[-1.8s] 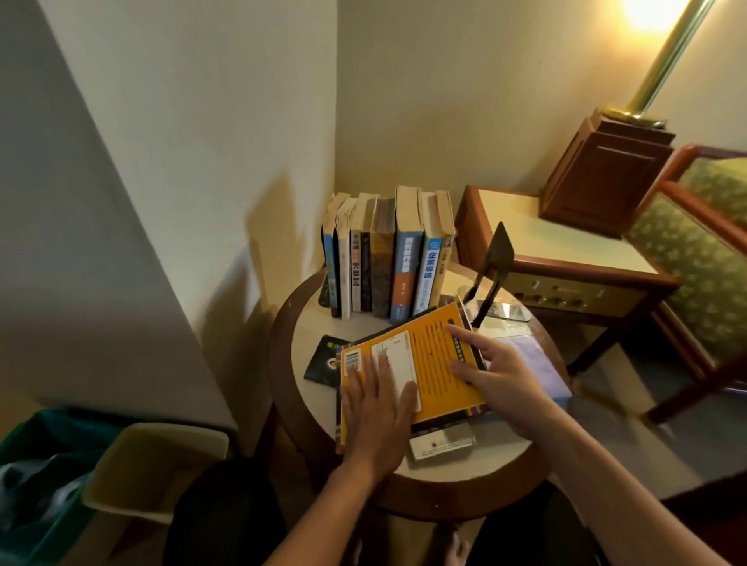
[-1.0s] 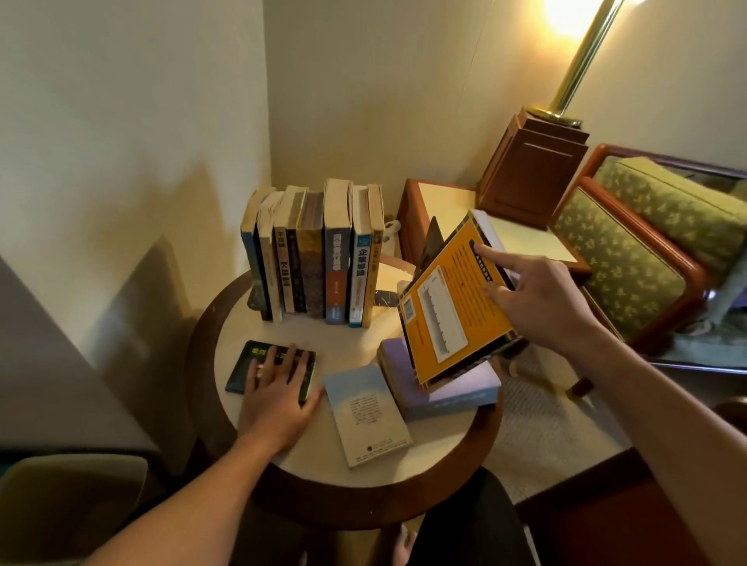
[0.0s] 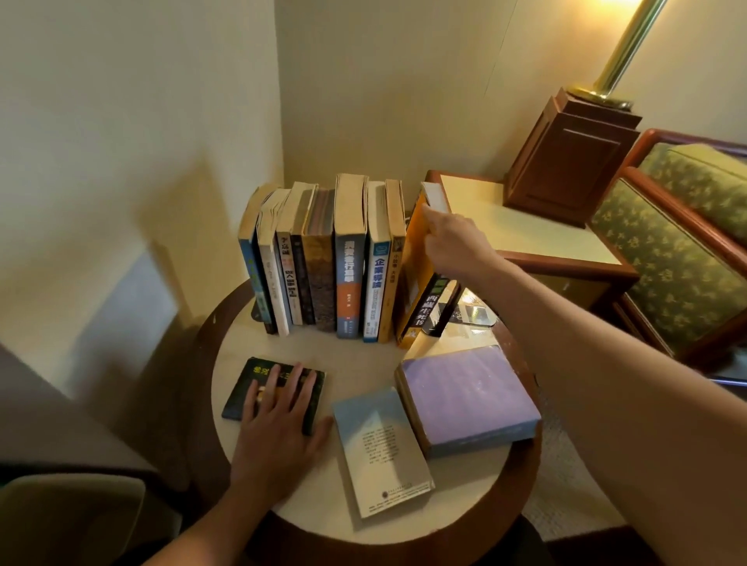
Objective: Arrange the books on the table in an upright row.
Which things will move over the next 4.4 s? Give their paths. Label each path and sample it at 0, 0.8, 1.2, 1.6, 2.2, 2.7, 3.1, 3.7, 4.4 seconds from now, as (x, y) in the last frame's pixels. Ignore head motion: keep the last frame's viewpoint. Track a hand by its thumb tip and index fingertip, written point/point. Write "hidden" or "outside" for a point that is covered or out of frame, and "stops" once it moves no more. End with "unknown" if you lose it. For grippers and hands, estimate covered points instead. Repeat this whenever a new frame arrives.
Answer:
orange book with black spine: (425, 271) (404, 270) (397, 267) (403, 265) stops
thick purple book with blue spine: (469, 397) (469, 397) (469, 397) (469, 397) (469, 397) (506, 409) (520, 432) (536, 433) (485, 432)
left hand: (330, 417)/(310, 374) (331, 419)/(311, 373) (330, 422)/(310, 373) (331, 416)/(312, 368) (367, 430)/(366, 390) (447, 420)/(412, 369) (448, 433)/(425, 376) (500, 424)/(473, 385) (471, 339)/(474, 327)
right hand: (438, 236)/(422, 210) (391, 277)/(397, 197) (386, 270)/(392, 200) (408, 309)/(438, 242) (489, 421)/(504, 400) (507, 403)/(540, 387) (514, 427)/(538, 431) (526, 397)/(555, 360) (485, 334)/(479, 316)

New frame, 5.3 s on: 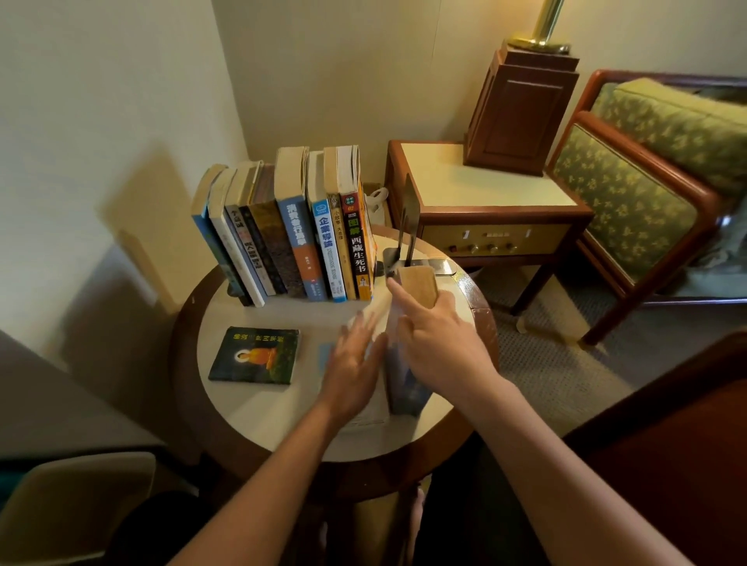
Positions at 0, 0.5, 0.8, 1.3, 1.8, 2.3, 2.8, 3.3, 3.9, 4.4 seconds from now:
thick purple book with blue spine: (409, 338) (408, 316) (391, 239) (387, 242) (379, 240) stops
thin light blue and white book: (368, 408) (368, 408) (368, 408) (368, 408) (368, 408) (368, 408) (354, 393) (354, 382) (421, 324) (398, 222)
left hand: (384, 331)/(378, 306) (323, 346)/(310, 322) (322, 346)/(311, 324) (323, 347)/(310, 324) (322, 347)/(310, 326) (330, 369)/(312, 340) (346, 383)/(340, 350) (320, 364)/(319, 344) (356, 370)/(351, 349) (317, 361)/(301, 327)
right hand: (399, 309)/(390, 272) (417, 290)/(402, 269) (392, 222)/(383, 204) (363, 208)/(366, 180) (361, 209)/(382, 183) (357, 385)/(381, 343) (363, 392)/(388, 351) (373, 385)/(392, 349) (432, 331)/(448, 291) (400, 242)/(403, 198)

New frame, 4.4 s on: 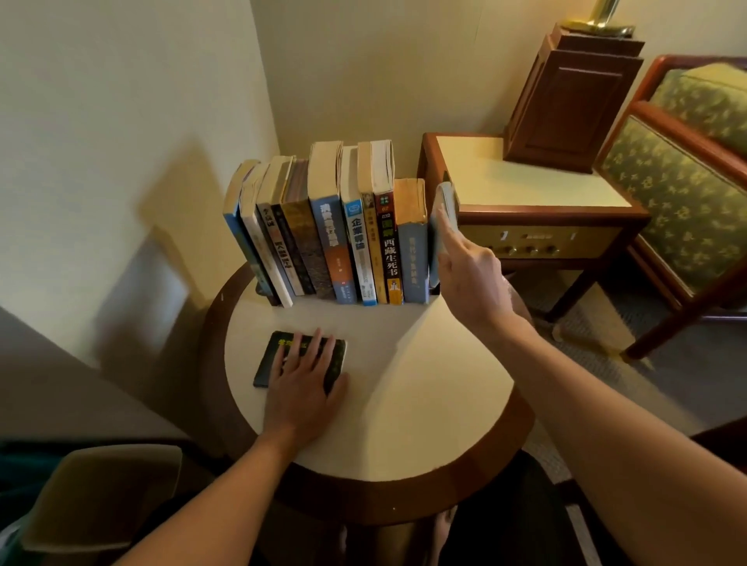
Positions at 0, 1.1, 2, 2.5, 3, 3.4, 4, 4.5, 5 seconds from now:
thin light blue and white book: (442, 228) (430, 257) stops
small dark green Buddha book: (299, 361) (322, 360) (346, 370) (352, 379) (356, 361) (413, 365) (470, 269) (449, 229) (466, 187)
left hand: (345, 370)/(329, 332) (304, 347)/(279, 328) (328, 349)/(307, 321) (325, 364)/(335, 347) (349, 356)/(338, 316) (412, 383)/(420, 359) (368, 386)/(350, 344) (372, 371)/(344, 330) (374, 373)/(345, 328)
right hand: (442, 248)/(448, 199) (347, 371)/(365, 330) (355, 356)/(343, 329) (369, 362)/(351, 331) (361, 352)/(362, 320) (418, 368)/(426, 331) (482, 283)/(485, 247) (464, 231)/(464, 192) (475, 215)/(479, 181)

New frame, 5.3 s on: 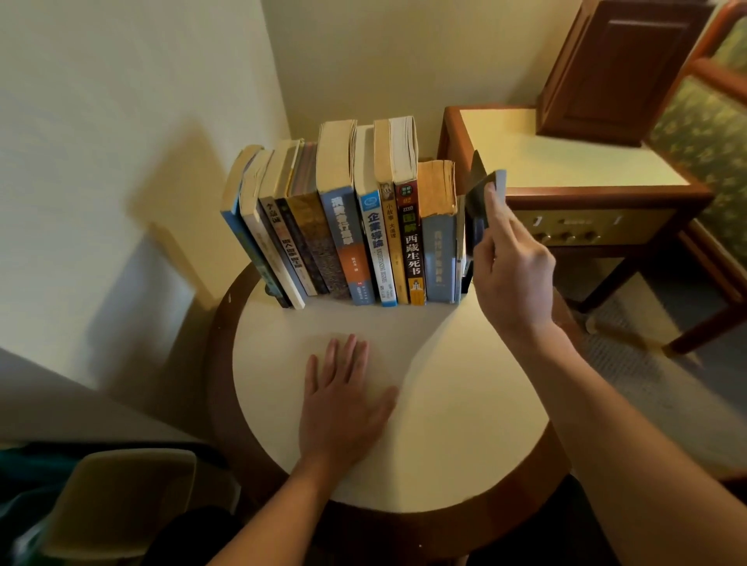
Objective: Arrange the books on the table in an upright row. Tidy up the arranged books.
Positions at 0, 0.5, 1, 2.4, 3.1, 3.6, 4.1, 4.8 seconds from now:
small dark green Buddha book: (483, 208) (467, 253) (461, 272) stops
left hand: (394, 385)/(362, 336) (395, 385)/(362, 334) (393, 414)/(360, 357) (269, 226)/(225, 223) (268, 226)/(251, 215) (272, 221)/(241, 214) (263, 223)/(244, 213) (266, 214)/(254, 212)
right hand: (497, 228)/(496, 185) (464, 277)/(466, 218) (471, 345)/(472, 288) (221, 168)/(238, 134) (227, 176)/(253, 133) (229, 179)/(253, 145) (238, 174)/(253, 133) (227, 175)/(243, 127)

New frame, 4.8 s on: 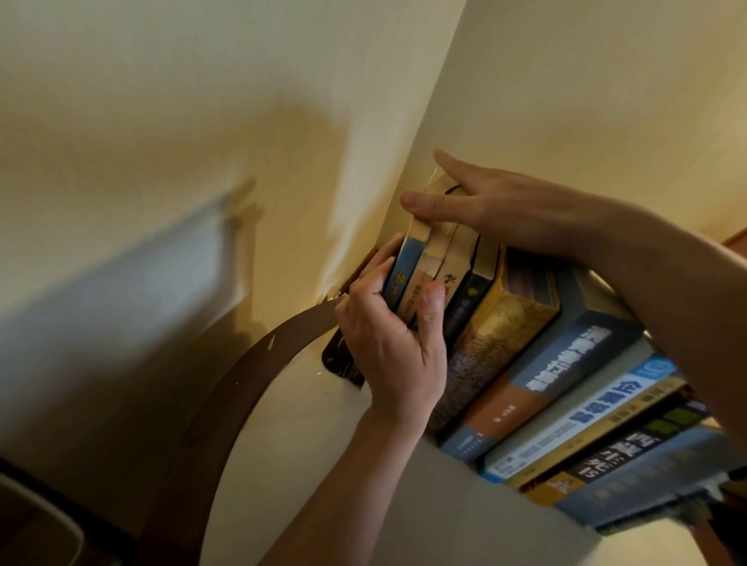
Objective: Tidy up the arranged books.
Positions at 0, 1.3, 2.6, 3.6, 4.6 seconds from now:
left hand: (429, 278)/(399, 261) (506, 303)/(403, 244) (474, 285)/(415, 236) (472, 302)/(432, 237) (461, 204)/(390, 146)
right hand: (404, 194)/(431, 147) (451, 197)/(458, 138) (459, 207)/(475, 173) (447, 208)/(450, 170) (592, 228)/(587, 155)

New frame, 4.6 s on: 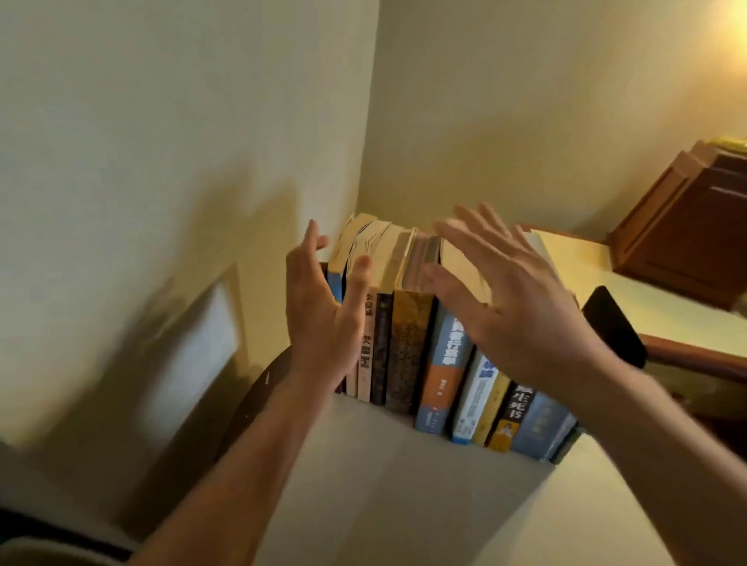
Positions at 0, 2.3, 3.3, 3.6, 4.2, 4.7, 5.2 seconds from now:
left hand: (366, 254)/(317, 219) (539, 256)/(527, 238) (569, 268)/(542, 228) (563, 267)/(539, 232) (559, 266)/(539, 233) (565, 268)/(539, 233) (568, 267)/(539, 233)
right hand: (430, 262)/(433, 209) (479, 359)/(539, 375) (566, 401)/(610, 387) (559, 414)/(588, 394) (562, 400)/(584, 379) (535, 362)/(579, 342) (517, 324)/(559, 302)

